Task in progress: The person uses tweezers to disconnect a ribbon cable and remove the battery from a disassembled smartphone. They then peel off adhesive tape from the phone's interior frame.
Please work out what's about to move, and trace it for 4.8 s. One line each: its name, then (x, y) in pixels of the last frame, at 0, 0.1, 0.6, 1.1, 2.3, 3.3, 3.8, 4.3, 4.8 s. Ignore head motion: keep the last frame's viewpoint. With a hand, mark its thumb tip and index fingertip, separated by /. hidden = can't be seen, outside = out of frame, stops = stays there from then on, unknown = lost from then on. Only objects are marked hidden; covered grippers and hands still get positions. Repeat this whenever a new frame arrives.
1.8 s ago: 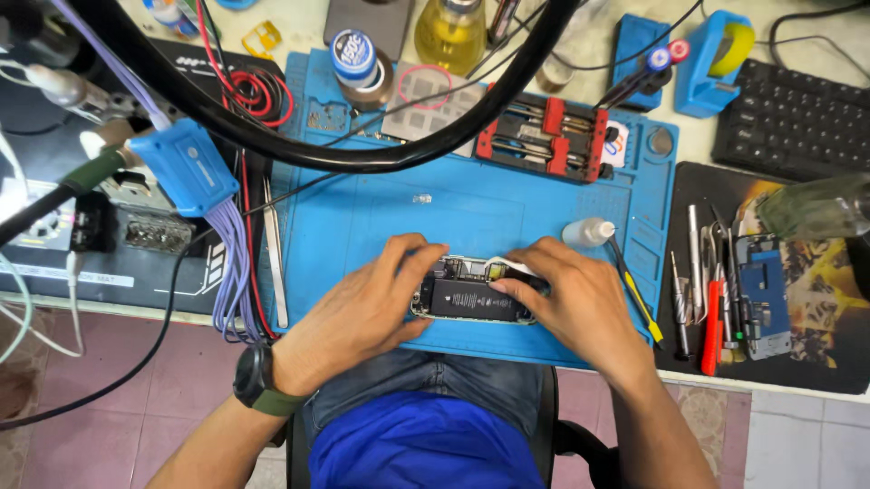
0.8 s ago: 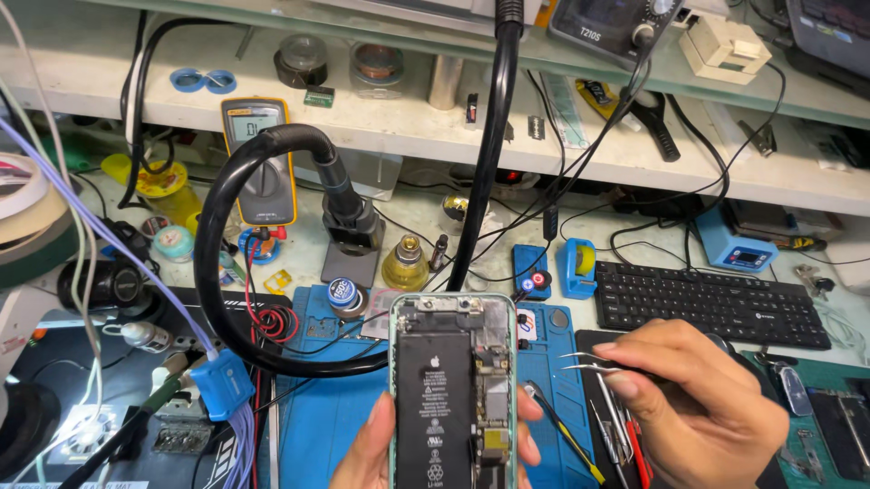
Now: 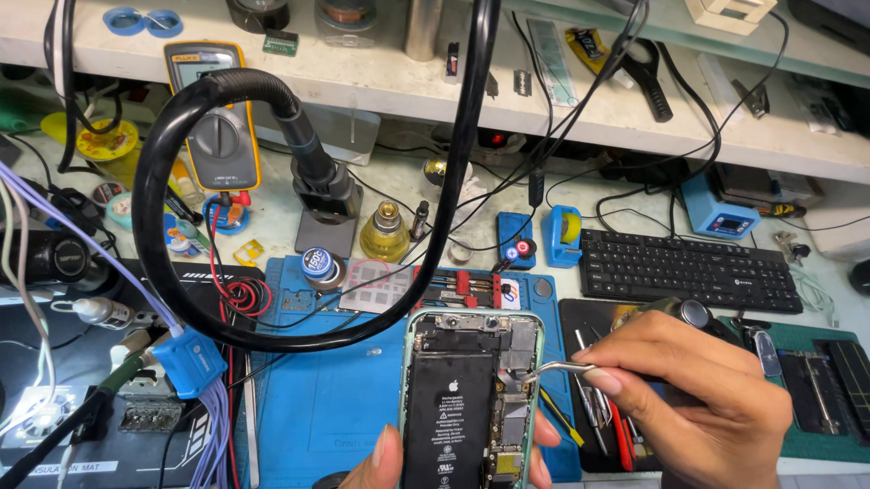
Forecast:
opened mint-green smartphone: (470, 414) (470, 416) (488, 425) (502, 429) (496, 423) (492, 420) (495, 424) stops
curved metal tweezers: (587, 371) (592, 369) (602, 379) (608, 385) (596, 398) (608, 374) (600, 391) stops
left hand: (385, 422)/(510, 363) (386, 426)/(511, 363) (449, 466)/(527, 377) (516, 478)/(542, 384) (431, 471)/(544, 394) (419, 481)/(527, 382) (447, 433)/(535, 376) (442, 473)/(530, 372) (437, 474)/(529, 379)
right hand: (594, 370)/(595, 348) (597, 369)/(597, 349) (608, 378)/(614, 361) (612, 379)/(618, 361) (600, 396)/(616, 380) (625, 364)/(641, 341) (608, 384)/(621, 368) (610, 380)/(620, 359) (619, 383)/(617, 368)

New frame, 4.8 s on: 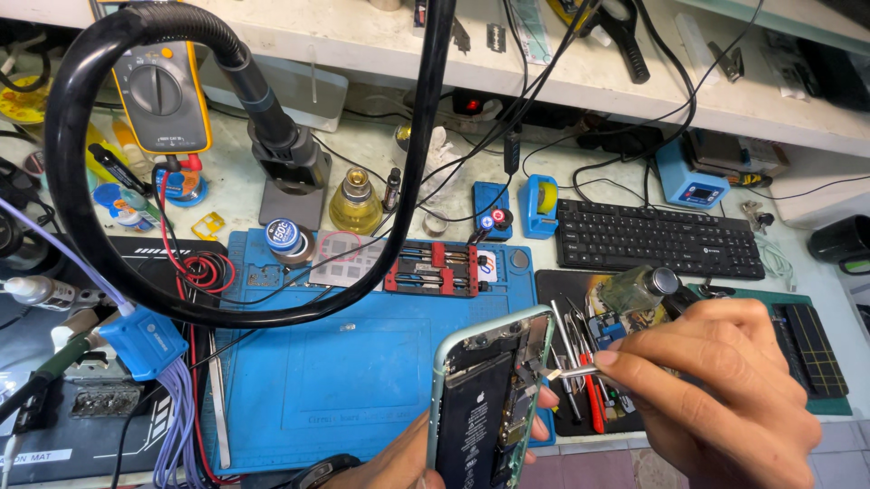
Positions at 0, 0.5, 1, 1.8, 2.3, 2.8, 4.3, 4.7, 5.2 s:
opened mint-green smartphone: (488, 410) (483, 408) (469, 392) (446, 443) (446, 436) (444, 435) (453, 451) (453, 443) (437, 439)
curved metal tweezers: (595, 369) (601, 364) (589, 367) (506, 419) (495, 415) (488, 415) (497, 416) (526, 438) outside
left hand: (424, 465)/(518, 360) (417, 460)/(515, 359) (431, 463)/(491, 343) outside/(419, 363) outside/(424, 357) (469, 430)/(440, 343) outside/(437, 353) outside/(436, 347) (447, 407)/(465, 363)
right hand: (613, 365)/(613, 350) (659, 376)/(629, 351) (604, 376)/(611, 350) (508, 420)/(525, 404) (503, 416)/(516, 403) (493, 427)/(509, 419) (504, 420)/(522, 416) (524, 429)/(545, 409) (477, 425)/(475, 403)

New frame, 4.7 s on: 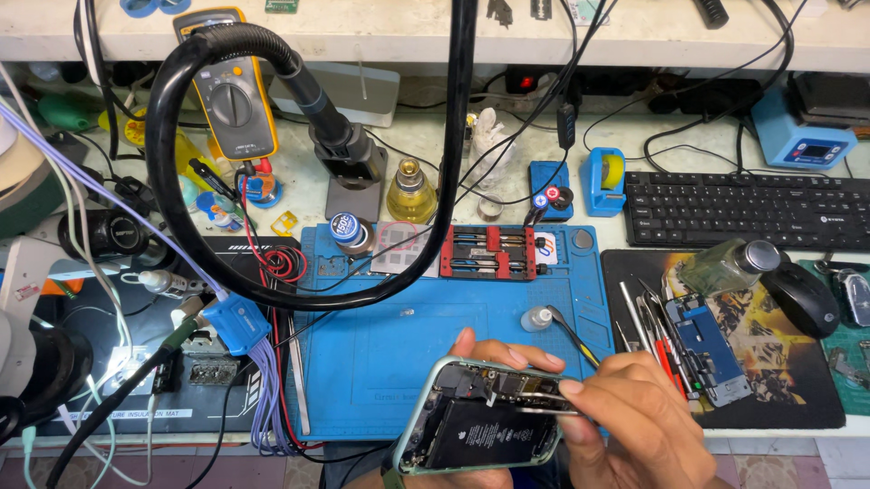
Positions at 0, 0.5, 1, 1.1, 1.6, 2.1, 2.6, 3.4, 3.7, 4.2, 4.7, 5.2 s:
opened mint-green smartphone: (483, 416) (477, 419) (477, 395) (478, 395) (443, 375) (419, 397) (415, 432) (416, 429) (416, 426) (409, 428) (405, 427) (409, 420)
curved metal tweezers: (551, 410) (541, 478) (601, 430) (595, 373) (534, 337) (499, 418) (488, 455) (474, 477) (469, 469) (462, 478) (514, 418) (503, 426)
left hand: outside/(466, 328) (479, 384)/(507, 350) (454, 472)/(478, 316) (475, 418)/(499, 336) (454, 355)/(442, 324) (426, 376)/(408, 351) (428, 398)/(413, 380) (432, 405)/(409, 376) (431, 402)/(405, 375) (427, 406)/(400, 371) (421, 411)/(392, 377) (427, 401)/(398, 371)
right hand: (551, 402)/(568, 381) (505, 400)/(497, 375) (536, 360)/(533, 333) (532, 353)/(524, 332) (482, 340)/(479, 333) (460, 366)/(456, 339) (455, 405)/(443, 383) (460, 433)/(446, 405) (460, 424)/(443, 396) (465, 434)/(436, 397) (465, 398)/(459, 374) (452, 394)/(453, 380)

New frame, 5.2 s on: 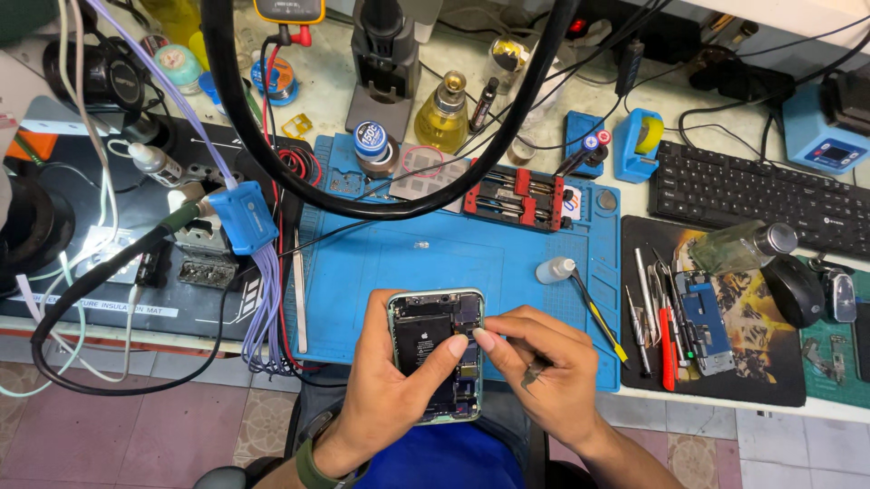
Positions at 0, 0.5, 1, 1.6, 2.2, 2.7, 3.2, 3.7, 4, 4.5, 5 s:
opened mint-green smartphone: (436, 356) (436, 357) (436, 349) (446, 355) (443, 359) (444, 356) (445, 358) (436, 359) (414, 350) (364, 345) (381, 340)
curved metal tweezers: (531, 375) (531, 378) (524, 369) (542, 397) (509, 382) (502, 390) (499, 396) (532, 402) (572, 324) hidden hidden
left hand: (458, 340)/(430, 306) (462, 339)/(436, 310) (459, 325)/(435, 307) (465, 339)/(447, 293) (464, 340)/(446, 294) (463, 344)/(443, 291) (463, 344)/(445, 293) (456, 343)/(435, 291) (433, 317)/(411, 283) (370, 304)/(352, 284) (386, 300)/(368, 283)
right hand: (481, 337)/(483, 324) (483, 337)/(480, 319) (478, 335)/(478, 311) (499, 342)/(495, 321) (486, 343)/(471, 319) (484, 356)/(464, 327) (485, 361)/(468, 327) (491, 343)/(484, 322) (541, 302)/(545, 284) unknown

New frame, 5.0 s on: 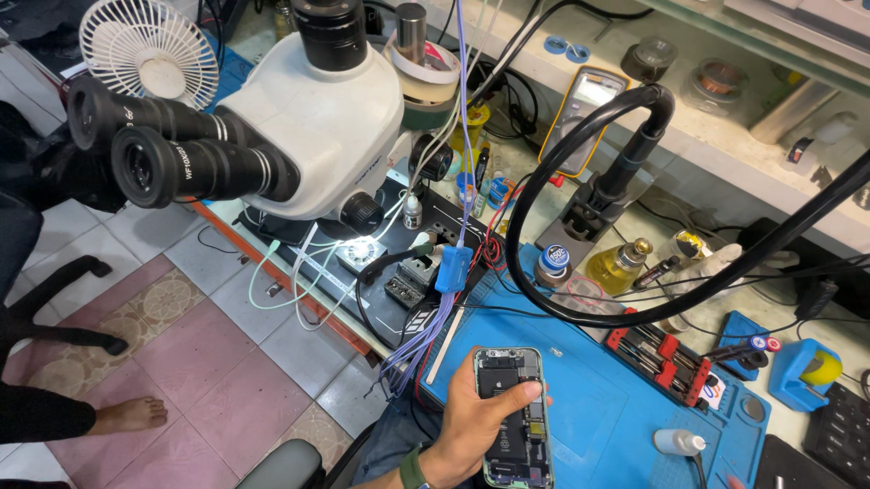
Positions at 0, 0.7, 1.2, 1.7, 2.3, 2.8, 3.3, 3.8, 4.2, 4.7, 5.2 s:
opened mint-green smartphone: (514, 417) (526, 407) (559, 439) (560, 439) (561, 438) (556, 442) (556, 440) (558, 436) (558, 431) (555, 424) (555, 434)
white charging cable: (299, 312) (299, 312) (299, 312) (299, 312) (299, 312) (299, 312) (294, 333) (253, 277) (218, 236) (170, 179) hidden
left hand: (536, 386)/(521, 366) (534, 372)/(524, 361) (539, 402)/(547, 384) (536, 399)/(544, 385) (536, 409)/(547, 385) (533, 413)/(547, 387) (281, 292)/(288, 291) (212, 244)/(209, 240) (173, 237)/(162, 225) (195, 235)/(183, 212) (227, 209)/(220, 199)
right hand: (620, 469)/(623, 447) (567, 450)/(556, 428) (608, 437)/(593, 430) (604, 433)/(592, 427) (606, 434)/(594, 426) (604, 444)/(595, 431) (600, 433)/(594, 426) (598, 435)/(599, 426) (598, 431)/(599, 420) (596, 425)/(596, 413) (594, 434)/(593, 425)

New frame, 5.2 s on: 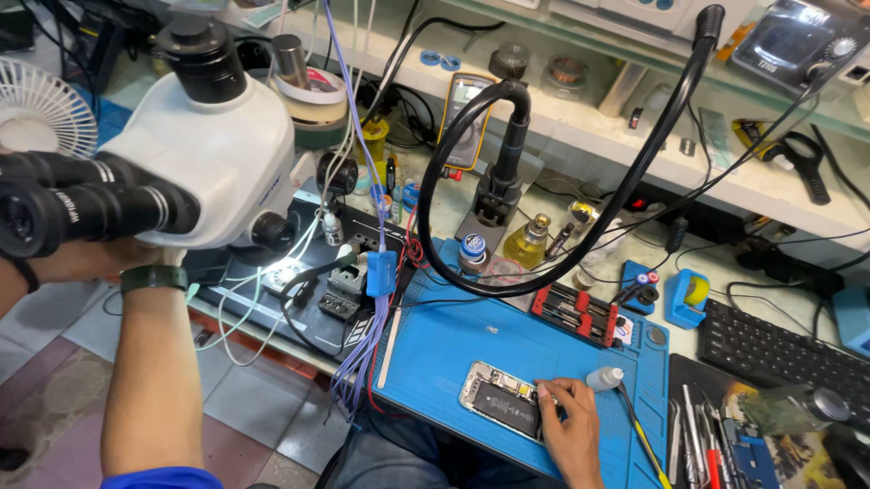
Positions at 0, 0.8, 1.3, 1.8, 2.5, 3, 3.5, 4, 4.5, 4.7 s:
opened mint-green smartphone: (507, 402) (510, 405) (530, 382) (535, 391) (533, 388) (530, 388) (544, 400) (531, 390) stops
left hand: (121, 267)/(110, 260) (472, 397)/(444, 360) (543, 407)/(533, 373) (553, 420)/(541, 387) (553, 417)/(545, 389) (549, 417)/(526, 366) (544, 429)/(532, 379) (536, 425)/(527, 380) (532, 416)/(514, 368) (528, 420)/(512, 373)
right hand: (540, 391)/(538, 383) (520, 444)/(536, 378) (569, 415)/(571, 383) (581, 431)/(589, 401) (578, 432)/(589, 400) (575, 431)/(587, 401) (576, 435)/(589, 402) (561, 435)/(589, 414) (544, 440)/(581, 397) (550, 439)/(580, 395)

